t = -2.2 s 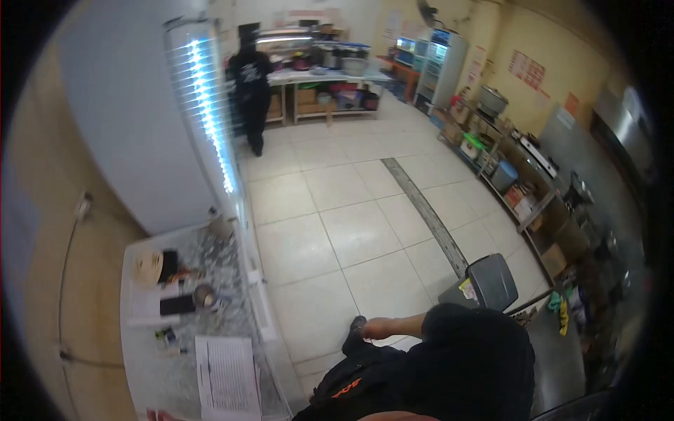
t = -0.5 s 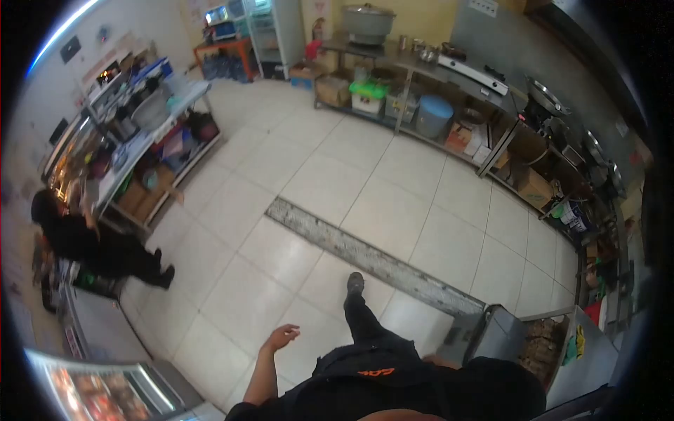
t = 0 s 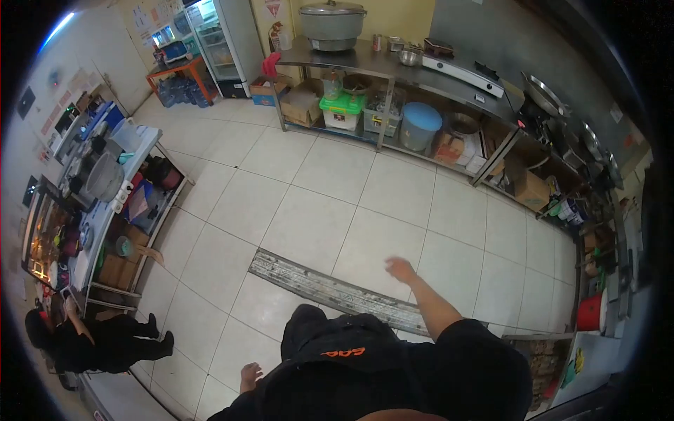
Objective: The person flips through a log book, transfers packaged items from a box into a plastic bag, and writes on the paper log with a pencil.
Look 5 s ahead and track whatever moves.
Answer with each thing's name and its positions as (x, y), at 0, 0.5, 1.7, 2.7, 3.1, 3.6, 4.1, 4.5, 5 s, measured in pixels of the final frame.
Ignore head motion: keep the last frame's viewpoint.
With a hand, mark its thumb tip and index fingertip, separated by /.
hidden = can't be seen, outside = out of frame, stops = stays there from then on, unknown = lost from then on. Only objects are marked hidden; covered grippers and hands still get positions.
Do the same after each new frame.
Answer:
clear plastic bag: hidden (302, 97) (302, 97) (302, 97) (302, 97) (302, 97) (302, 93) (305, 80) (298, 76)
left hand: (257, 362)/(258, 361) (235, 245)/(235, 247) (241, 142)/(244, 141) (281, 132)/(273, 128) (276, 139)/(269, 137) stops
right hand: (386, 268)/(385, 261) (373, 258)/(372, 261) (319, 111)/(321, 114) (295, 105)/(298, 100) (299, 108)/(299, 108) (299, 102)/(304, 96) (310, 96)/(309, 96) (316, 87)/(317, 84) (306, 105)/(307, 99)

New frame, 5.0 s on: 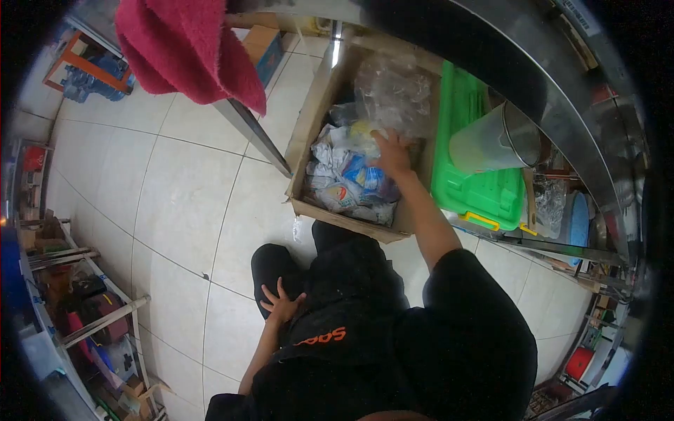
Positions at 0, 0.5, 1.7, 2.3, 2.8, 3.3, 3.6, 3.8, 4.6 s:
clear plastic bag: (392, 93) (392, 93) (344, 158) (280, 321) (254, 313) hidden (224, 275) (267, 292) (265, 284)
bag of blue and yellow packets: (371, 166) (381, 151) hidden (378, 157) stops
left hand: (307, 294)/(278, 278) (306, 294)/(277, 278) (276, 262)/(261, 242) (255, 294)/(244, 279) (220, 329)/(229, 309) (109, 419)/(89, 411) (231, 307)/(233, 302) (254, 321)/(239, 313) (258, 297)/(260, 295)
right hand: (373, 161)/(376, 134) (403, 136)/(399, 124) (337, 216)/(318, 201) (330, 296)/(340, 274) (272, 294)/(262, 284) outside (294, 284)/(289, 277) (317, 301)/(309, 267) (300, 274)/(304, 269)

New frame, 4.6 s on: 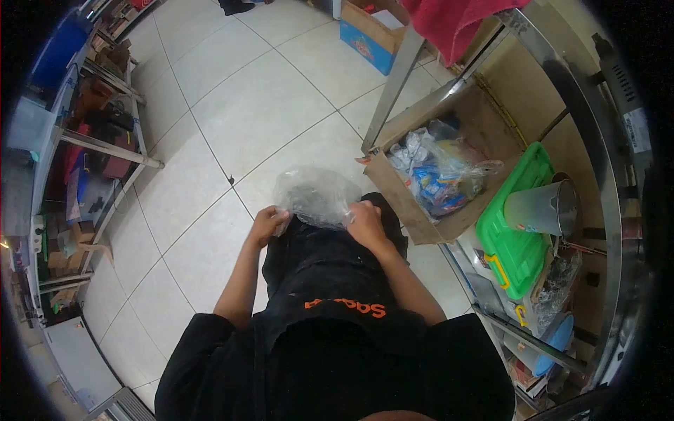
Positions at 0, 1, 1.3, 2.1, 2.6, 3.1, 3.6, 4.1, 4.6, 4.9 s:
clear plastic bag: (316, 197) (329, 195) (344, 192) (344, 167) (337, 170) (337, 165) (335, 161) (340, 163) stops
bag of blue and yellow packets: (444, 177) (444, 177) (444, 177) (445, 174) (478, 156) (484, 142) (462, 153) (462, 153) (465, 146) (466, 142)
left hand: (287, 213)/(287, 214) (221, 178)/(233, 181) (222, 185)/(225, 166) (288, 187)/(277, 151) (280, 177)/(274, 148) (285, 176)/(274, 149) (287, 172)/(273, 148) (294, 174)/(286, 146) stops
right hand: (345, 213)/(350, 212) (399, 200)/(390, 175) (432, 181)/(429, 168) (450, 158)/(451, 143) (505, 135)/(506, 132) (479, 128)/(481, 120) (426, 151)/(432, 148) (431, 132)/(432, 125) (460, 126)/(460, 125) (487, 121)/(489, 122)

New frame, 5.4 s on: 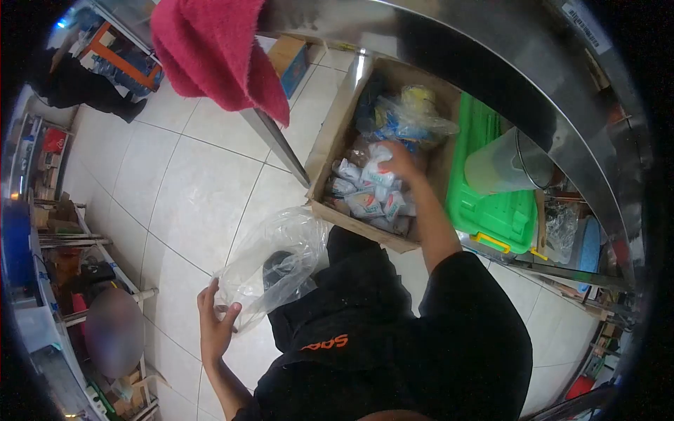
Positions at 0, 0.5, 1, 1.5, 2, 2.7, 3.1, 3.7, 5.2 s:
clear plastic bag: (276, 263) (263, 303) (272, 312) (278, 284) (281, 276) (300, 296) (282, 278) (290, 269) (306, 266)
handful of white sachets: (379, 171) (326, 276) (263, 325) (282, 286) (284, 277) hidden hidden hidden hidden
handful of white sachets: hidden (378, 201) (378, 201) (378, 201) (386, 185) (274, 291) (281, 287) hidden hidden
handful of white sachets: hidden hidden hidden hidden hidden (406, 224) (398, 212) (392, 180) (391, 184)
left hand: (238, 305)/(216, 279) (257, 319)/(229, 287) (253, 342)/(218, 309) (246, 328)/(220, 290) (249, 320)/(222, 276) (277, 342)/(249, 295) (260, 332)/(233, 285) (256, 324)/(234, 274) (267, 320)/(245, 267)
right hand: (380, 172)/(378, 149) (333, 250)/(320, 233) (290, 284)/(285, 259) (382, 186)/(382, 170) (397, 177)/(392, 164) (274, 290)/(271, 283) (396, 208)/(390, 200) (390, 189)/(383, 166) (403, 200)/(387, 165)

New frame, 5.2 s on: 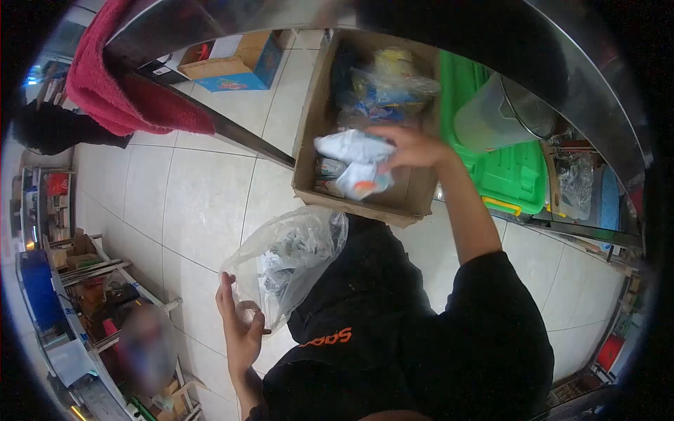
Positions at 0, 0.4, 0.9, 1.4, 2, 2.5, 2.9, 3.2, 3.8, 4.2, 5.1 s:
clear plastic bag: (286, 261) (291, 261) (288, 266) (288, 267) (297, 262) (296, 262) (293, 257) (292, 263) (290, 280) (301, 277) (269, 292)
handful of white sachets: (356, 161) (284, 289) (293, 271) hidden hidden hidden hidden hidden hidden hidden hidden
handful of white sachets: hidden (363, 178) (351, 180) (362, 166) (273, 294) (286, 273) (281, 269) (273, 284) hidden hidden hidden
handful of white sachets: hidden hidden hidden hidden (362, 151) (362, 151) (360, 153) (358, 157) (307, 292) (283, 288) hidden
single white sachet: hidden hidden hidden hidden (341, 141) (341, 141) (341, 141) (341, 141) (341, 141) (341, 141) (324, 165)
left hand: (257, 319)/(224, 272) (276, 325)/(244, 276) (254, 319)/(222, 279) (253, 323)/(219, 279) (268, 319)/(241, 273) (259, 312)/(233, 266) (256, 307)/(229, 261) (254, 313)/(228, 268) (264, 330)/(233, 286) (266, 337)/(235, 300) (203, 370)/(145, 304)
right hand: (382, 174)/(360, 138) (276, 287)/(265, 271) (353, 180)/(331, 161) (356, 149)/(348, 144) (271, 289)/(265, 279) (323, 188)/(324, 175) (354, 161)/(356, 135) (363, 158)/(363, 144) (301, 295)/(291, 283) (271, 283)/(274, 259) (352, 172)/(351, 172)

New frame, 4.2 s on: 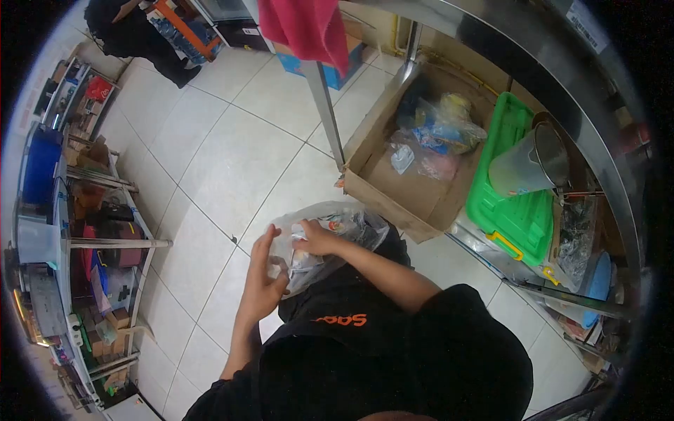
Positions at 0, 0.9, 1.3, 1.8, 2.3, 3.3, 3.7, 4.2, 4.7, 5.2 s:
clear plastic bag: (326, 242) (311, 227) (310, 177) (439, 153) (433, 166) hidden hidden hidden hidden hidden
single white sachet: (401, 158) (411, 135) (316, 360) hidden hidden hidden hidden hidden hidden hidden
left hand: (281, 276)/(274, 224) (248, 242)/(226, 155) (263, 200)/(217, 57) (575, 131)/(625, 106) (323, 299)/(336, 260) unknown
right hand: (290, 243)/(299, 225) (416, 158)/(413, 160) (346, 290)/(338, 268) (480, 198)/(490, 172) (381, 387)/(381, 374) unknown

